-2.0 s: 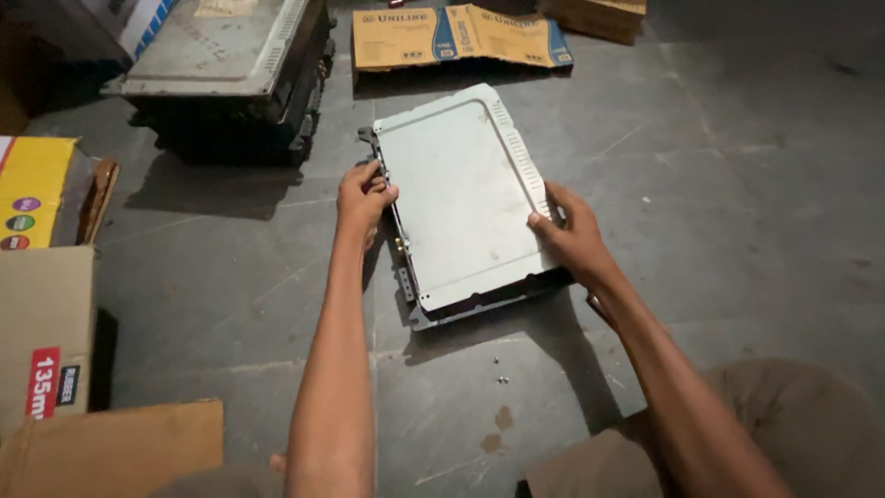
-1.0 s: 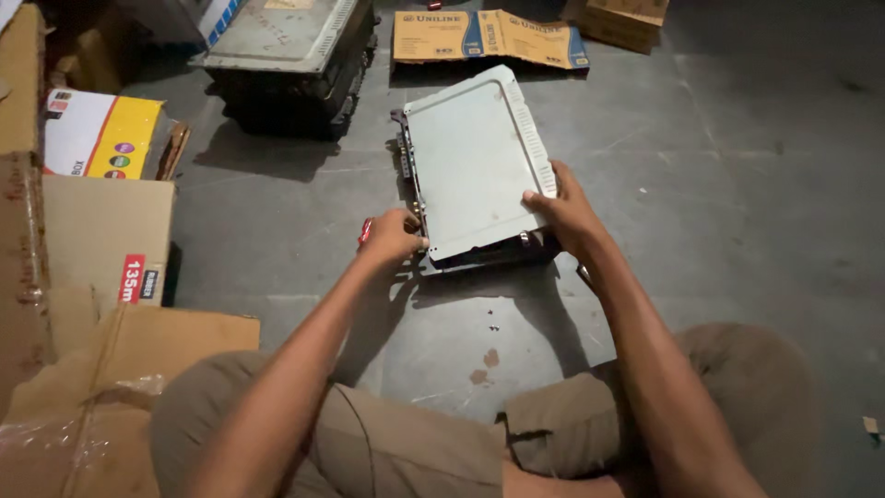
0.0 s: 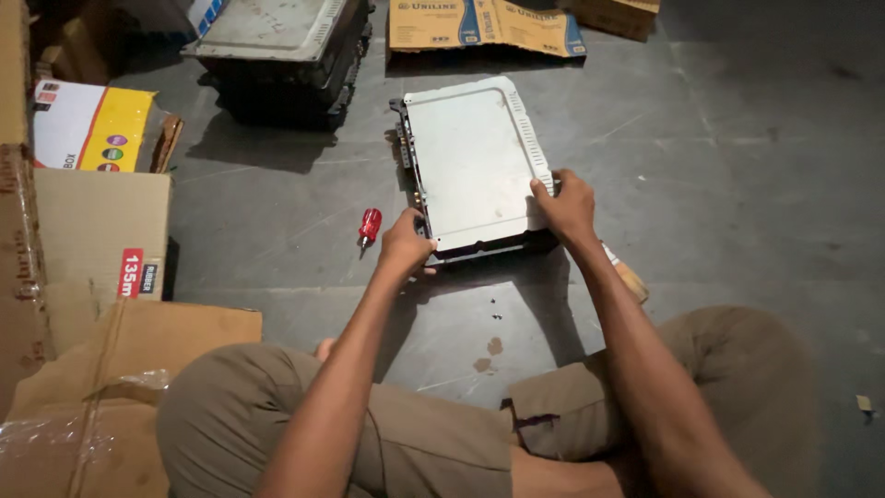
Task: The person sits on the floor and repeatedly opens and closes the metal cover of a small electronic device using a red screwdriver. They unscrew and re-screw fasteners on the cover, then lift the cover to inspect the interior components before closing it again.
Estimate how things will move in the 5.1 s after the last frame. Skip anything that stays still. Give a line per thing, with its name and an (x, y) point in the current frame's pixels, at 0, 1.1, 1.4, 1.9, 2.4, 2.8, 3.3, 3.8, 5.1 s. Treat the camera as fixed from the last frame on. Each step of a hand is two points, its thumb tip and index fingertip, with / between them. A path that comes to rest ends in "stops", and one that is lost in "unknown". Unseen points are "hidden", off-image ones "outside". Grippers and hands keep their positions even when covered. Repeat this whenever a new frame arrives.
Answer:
light grey metal cover: (477, 165) (482, 157) (508, 140) (481, 147) (476, 141) (471, 138) (468, 134) (476, 157) (480, 146)
right hand: (535, 183)/(553, 174) (535, 192)/(541, 144) (572, 171)/(583, 123) (535, 174)/(548, 128) (529, 167)/(536, 117) (520, 156)/(536, 99) (513, 154)/(532, 94) (531, 188)/(550, 152) (529, 171)/(537, 122)

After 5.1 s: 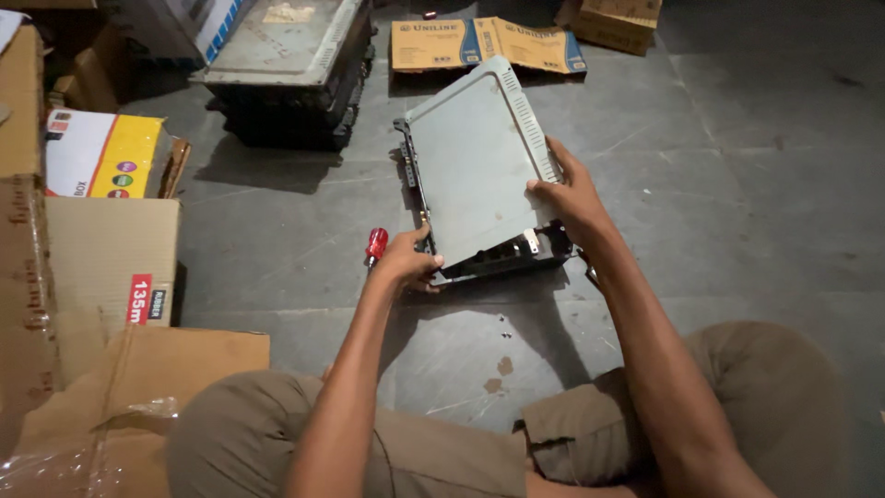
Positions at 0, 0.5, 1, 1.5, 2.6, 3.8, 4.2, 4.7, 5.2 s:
light grey metal cover: (483, 165) (489, 167) (487, 166) (477, 169) (479, 164) (483, 178) (479, 187) stops
right hand: (533, 188)/(539, 140) (540, 185)/(546, 136) (538, 182)/(549, 130) (530, 187)/(540, 132) (533, 185)/(546, 132) (537, 204)/(555, 159) (534, 216)/(547, 177) stops

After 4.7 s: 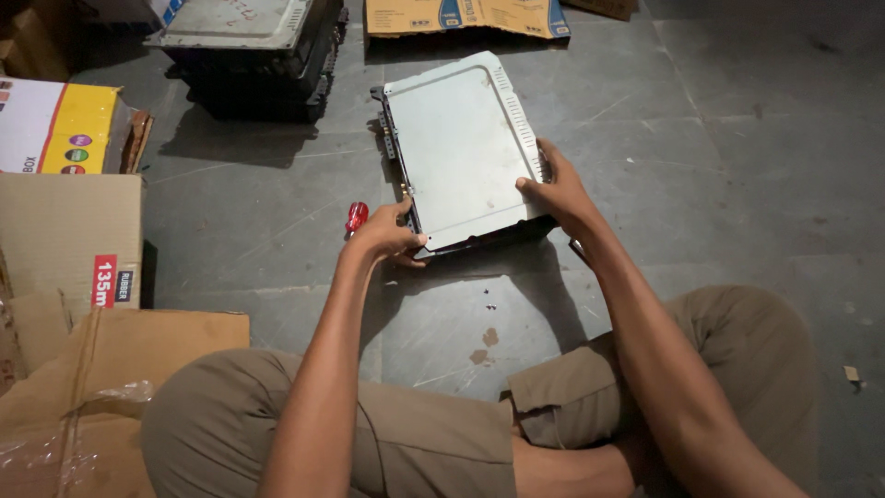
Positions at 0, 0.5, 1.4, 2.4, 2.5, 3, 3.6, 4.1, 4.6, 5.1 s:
light grey metal cover: (462, 154) (463, 157) (465, 151) (449, 121) (453, 122) (460, 135) (459, 141) (464, 138) stops
right hand: (520, 183)/(533, 143) (520, 186)/(537, 147) (525, 169)/(536, 132) (491, 143)/(503, 67) (498, 141)/(513, 72) (515, 152)/(533, 94) (509, 155)/(527, 93) (520, 162)/(534, 103) (520, 156)/(535, 100) (518, 156)/(531, 95)

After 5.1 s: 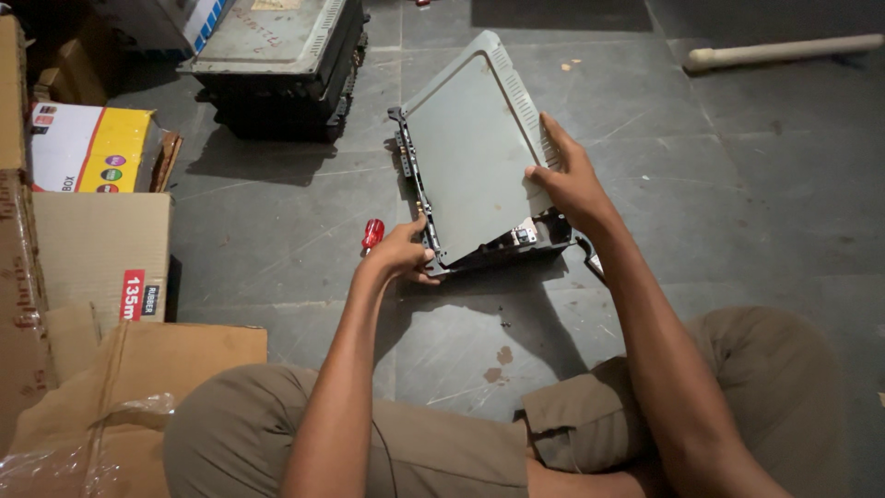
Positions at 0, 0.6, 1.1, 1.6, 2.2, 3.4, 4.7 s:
light grey metal cover: (477, 151) (477, 152) (477, 152) (471, 151) (460, 143) (477, 178) (477, 177)
right hand: (530, 174)/(543, 114) (532, 176)/(547, 116) (531, 178)/(547, 118) (526, 172)/(541, 112) (514, 165)/(526, 97) (539, 209)/(547, 178) (535, 180)/(541, 175)

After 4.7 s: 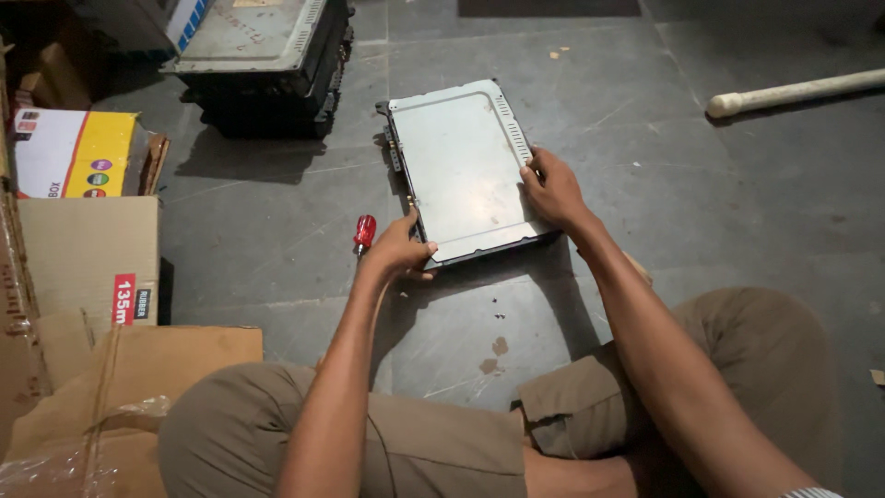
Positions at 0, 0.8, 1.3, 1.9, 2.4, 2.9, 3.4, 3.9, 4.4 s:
light grey metal cover: (466, 170) (470, 165) (469, 166) (462, 166) (467, 157) (456, 145) (465, 162) stops
left hand: (435, 249)/(415, 209) (429, 229)/(413, 188) (432, 228)/(409, 184) (431, 235)/(432, 230) (430, 245)/(399, 209) (426, 245)/(406, 196) (432, 246)/(407, 193) stops
right hand: (525, 171)/(530, 166) (528, 146)/(531, 141) (536, 154)/(543, 151) (532, 177)/(562, 167) (521, 160)/(538, 141) (506, 147)/(524, 108) (515, 180)/(541, 150) (504, 187)/(537, 155) (539, 197)/(537, 156)

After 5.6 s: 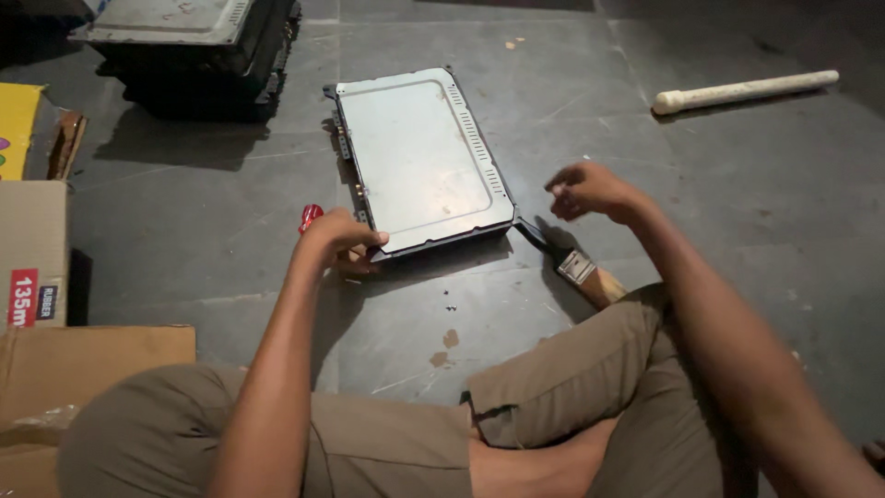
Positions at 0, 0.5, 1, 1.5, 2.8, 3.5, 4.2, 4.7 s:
stubby red screwdriver: (310, 217) (310, 217) (310, 217) (310, 217) (375, 141) (562, 168) (557, 166) (549, 172)
left hand: (385, 235)/(367, 241) (392, 236)/(373, 247) (385, 236)/(381, 244) (383, 234)/(364, 229) (369, 162)/(365, 144) (454, 272)/(458, 267) (443, 269)/(447, 265) (454, 279)/(450, 273)
right hand: (551, 191)/(544, 190) (496, 204)/(523, 208) (494, 202)/(518, 203) (492, 203)/(516, 191) (445, 220)/(455, 160) (550, 181)/(550, 166) (544, 178)/(546, 162) (537, 184)/(540, 167)

